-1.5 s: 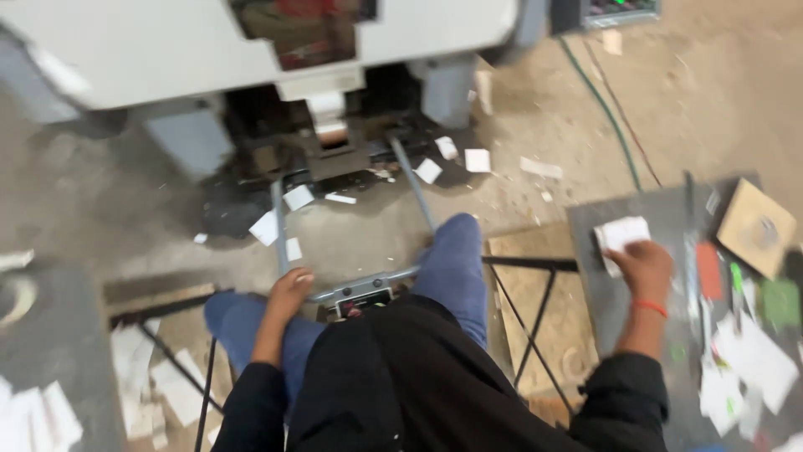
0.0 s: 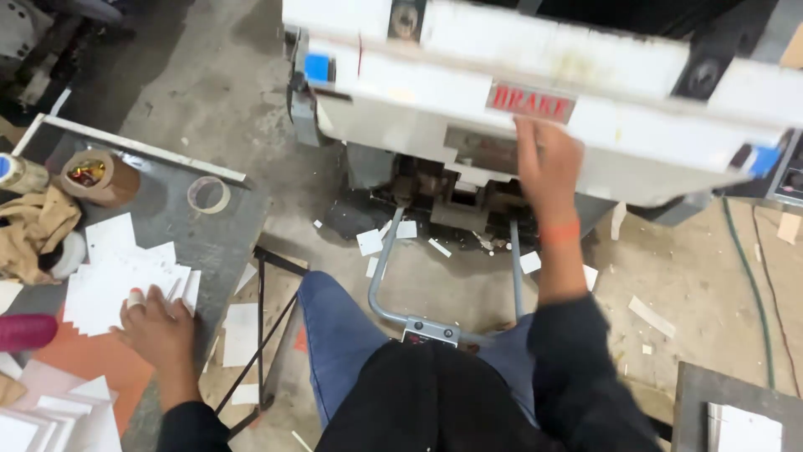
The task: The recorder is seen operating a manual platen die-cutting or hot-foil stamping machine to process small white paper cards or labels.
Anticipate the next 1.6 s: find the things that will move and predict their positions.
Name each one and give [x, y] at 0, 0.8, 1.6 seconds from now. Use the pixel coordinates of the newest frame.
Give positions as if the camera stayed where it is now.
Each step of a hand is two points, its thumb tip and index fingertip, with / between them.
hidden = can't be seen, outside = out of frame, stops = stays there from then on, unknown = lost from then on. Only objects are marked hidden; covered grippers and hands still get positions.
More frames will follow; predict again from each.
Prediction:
small white paper card: hidden [728, 446] [593, 228]
left hand: [179, 305]/[166, 291] [390, 307]/[390, 299] [494, 233]/[481, 227]
right hand: [519, 130]/[519, 122] [679, 436]/outside [596, 267]/[602, 240]

